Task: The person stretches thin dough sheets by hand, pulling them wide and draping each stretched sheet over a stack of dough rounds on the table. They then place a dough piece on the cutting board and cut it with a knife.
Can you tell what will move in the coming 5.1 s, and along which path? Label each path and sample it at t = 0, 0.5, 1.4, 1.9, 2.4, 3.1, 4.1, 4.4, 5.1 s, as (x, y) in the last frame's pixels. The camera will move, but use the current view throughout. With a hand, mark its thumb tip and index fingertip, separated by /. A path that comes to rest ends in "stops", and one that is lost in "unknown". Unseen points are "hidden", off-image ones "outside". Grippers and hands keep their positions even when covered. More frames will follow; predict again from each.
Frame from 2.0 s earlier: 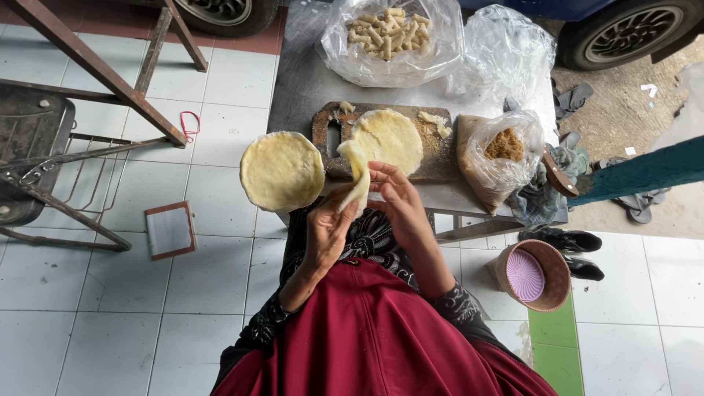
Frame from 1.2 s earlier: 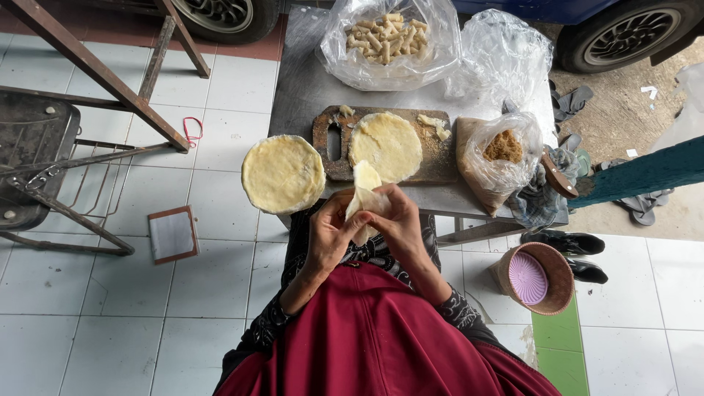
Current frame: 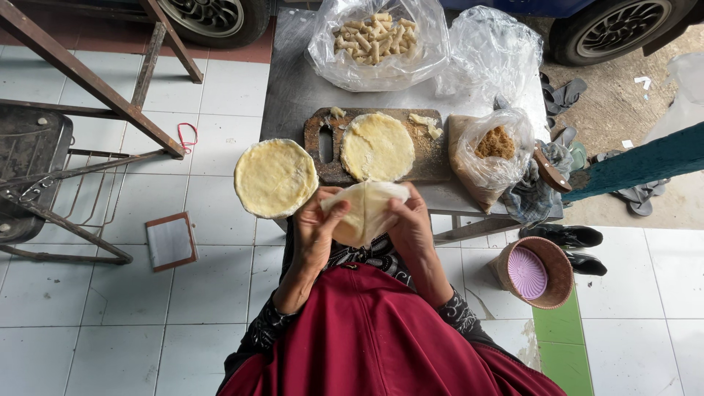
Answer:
thin dough sheet: (354, 213) (362, 212) (241, 194) (264, 191) (318, 186) (362, 198) (368, 195) (369, 198) (359, 201)
thin dough sheet: (380, 207) (377, 207) (453, 142) (376, 139) (379, 144) stops
left hand: (347, 203)/(344, 205) (374, 223)/(367, 212) (217, 199)/(215, 185) (237, 195)/(239, 181) (292, 187)/(303, 188) (348, 207)/(350, 180) (341, 210)/(358, 193) (345, 216)/(318, 170) (357, 216)/(317, 171)
right hand: (390, 200)/(392, 191) (374, 215)/(378, 205) (467, 136)/(466, 129) (377, 163)/(371, 153) (366, 193)/(371, 168) (367, 216)/(364, 210) (386, 188)/(399, 159) (389, 194)/(417, 155) (379, 208)/(385, 190)

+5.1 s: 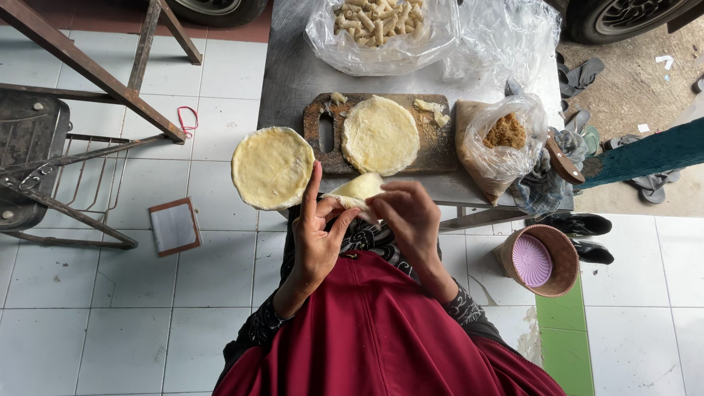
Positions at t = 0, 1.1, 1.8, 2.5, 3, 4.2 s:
thin dough sheet: (357, 195) (358, 207) (361, 208) (362, 220) (360, 214) (361, 205)
left hand: (355, 210)/(314, 164) (354, 215)/(336, 159) (361, 211)/(330, 167) (354, 222)/(349, 180) (347, 206)/(328, 172) (353, 221)/(340, 189)
right hand: (379, 202)/(385, 182) (375, 206)/(384, 181) (381, 202)/(397, 178) (375, 209)/(385, 183) (381, 207)/(392, 183) (378, 206)/(379, 203)

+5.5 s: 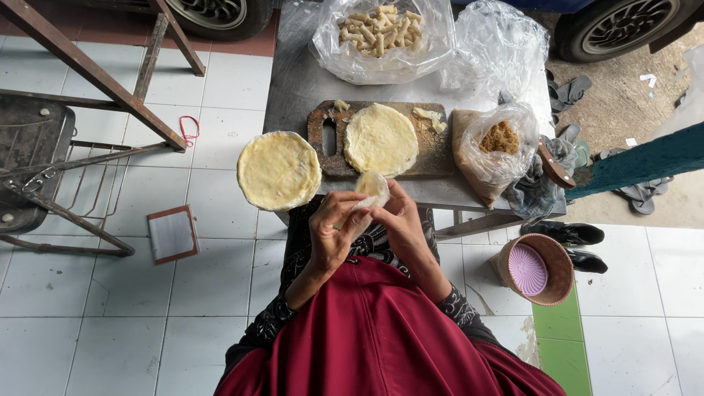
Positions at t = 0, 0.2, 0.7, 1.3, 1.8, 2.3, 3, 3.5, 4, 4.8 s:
thin dough sheet: (371, 191) (354, 219) (368, 205) (361, 207) (352, 205) (266, 194) (285, 190) (357, 196) (385, 143) (383, 137)
thin dough sheet: hidden hidden (374, 208) (374, 203) (372, 203) (453, 140) (377, 137) (383, 137) hidden hidden
left hand: (365, 214)/(364, 205) (344, 199)/(347, 192) (348, 199)/(352, 195) (343, 197)/(344, 193) (324, 192)/(329, 191) (246, 188)/(249, 190) (263, 187)/(264, 176) (322, 179)/(333, 172) (370, 140)/(358, 105) (366, 146)/(369, 142)
right hand: (376, 211)/(374, 188) (383, 201)/(382, 199) (389, 204)/(384, 199) (393, 199)/(393, 191) (398, 196)/(394, 196) (468, 134)/(469, 126) (391, 171)/(381, 163) (381, 192)/(371, 179) (401, 140)/(406, 116) (415, 135)/(419, 119)

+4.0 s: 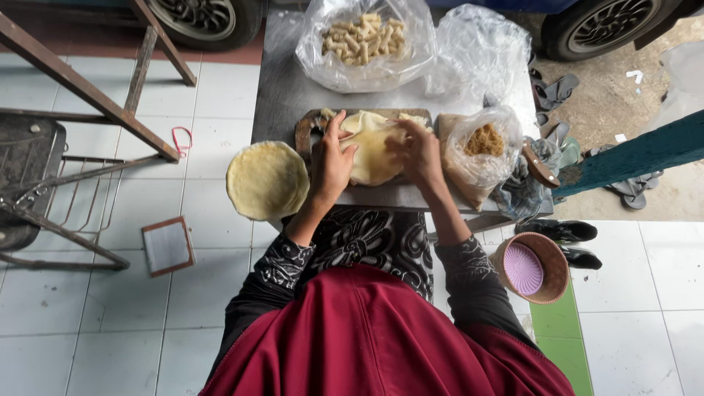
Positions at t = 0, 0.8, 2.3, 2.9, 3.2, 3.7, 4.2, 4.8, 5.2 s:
wooden-handled knife: (535, 163) (535, 163) (382, 152) (377, 152) (378, 158) (379, 152) (381, 161) stops
left hand: (357, 147)/(344, 113) (355, 153)/(357, 148) (345, 168)/(346, 164) (334, 164)/(332, 157) (347, 118)/(353, 112) (358, 110)/(354, 111) (354, 156)/(379, 129) (346, 155)/(390, 119) (345, 156)/(390, 120)
right hand: (388, 146)/(392, 122) (400, 141)/(404, 125) (399, 196)/(407, 172) (390, 197)/(398, 171) (390, 195)/(399, 168) (394, 191)/(402, 161) (392, 197)/(401, 164) stops

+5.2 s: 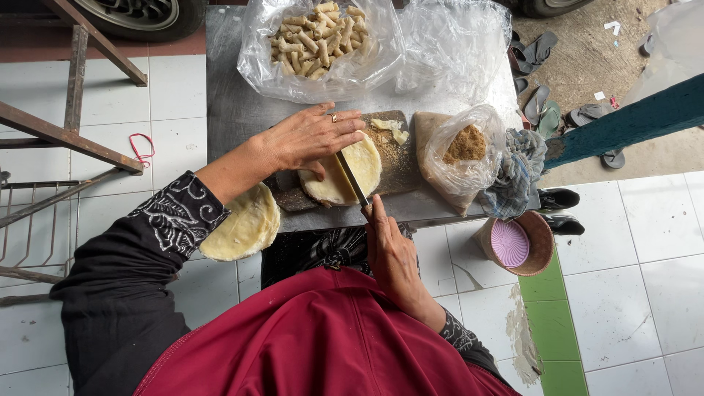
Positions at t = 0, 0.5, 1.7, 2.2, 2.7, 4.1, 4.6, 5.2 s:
wooden-handled knife: (355, 186) (358, 185) (351, 189) (350, 180) (359, 196) (365, 202) (392, 225) (358, 186)
left hand: (318, 178)/(362, 134) (319, 174)/(352, 147) (315, 186)/(344, 149) (318, 185)/(347, 146) (319, 182)/(355, 148) (317, 181)/(344, 141) (317, 186)/(348, 144) (317, 187)/(352, 140)
right hand: (369, 227)/(377, 194) (371, 229)/(381, 196) (364, 230)/(372, 200) (370, 221)/(371, 186) (378, 235)/(381, 202) (385, 246)/(391, 216) (425, 271)/(430, 244) (371, 215)/(379, 186)

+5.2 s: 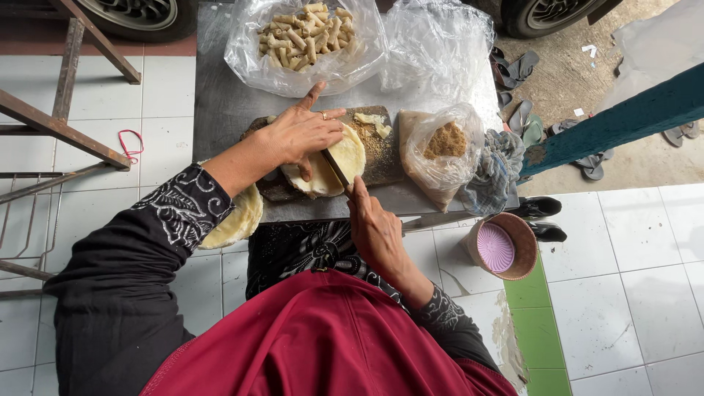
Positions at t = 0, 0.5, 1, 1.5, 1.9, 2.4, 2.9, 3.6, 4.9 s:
wooden-handled knife: (339, 174) (338, 174) (348, 195) (401, 202) (499, 138) (491, 168) (493, 173) stops
left hand: (300, 178)/(336, 133) (300, 176)/(337, 136) (297, 178)/(338, 132) (298, 175)/(332, 128) (297, 180)/(305, 175) (312, 192)/(318, 172) (301, 185)/(310, 176) (307, 155)/(286, 129) (303, 149)/(290, 118)
right hand: (351, 204)/(359, 175) (356, 213)/(360, 184) (371, 250)/(380, 220) (430, 251)/(436, 219) (501, 176)/(511, 154) (473, 182)/(503, 144) (472, 182)/(511, 142) (477, 176)/(526, 144) (334, 141)/(327, 117)

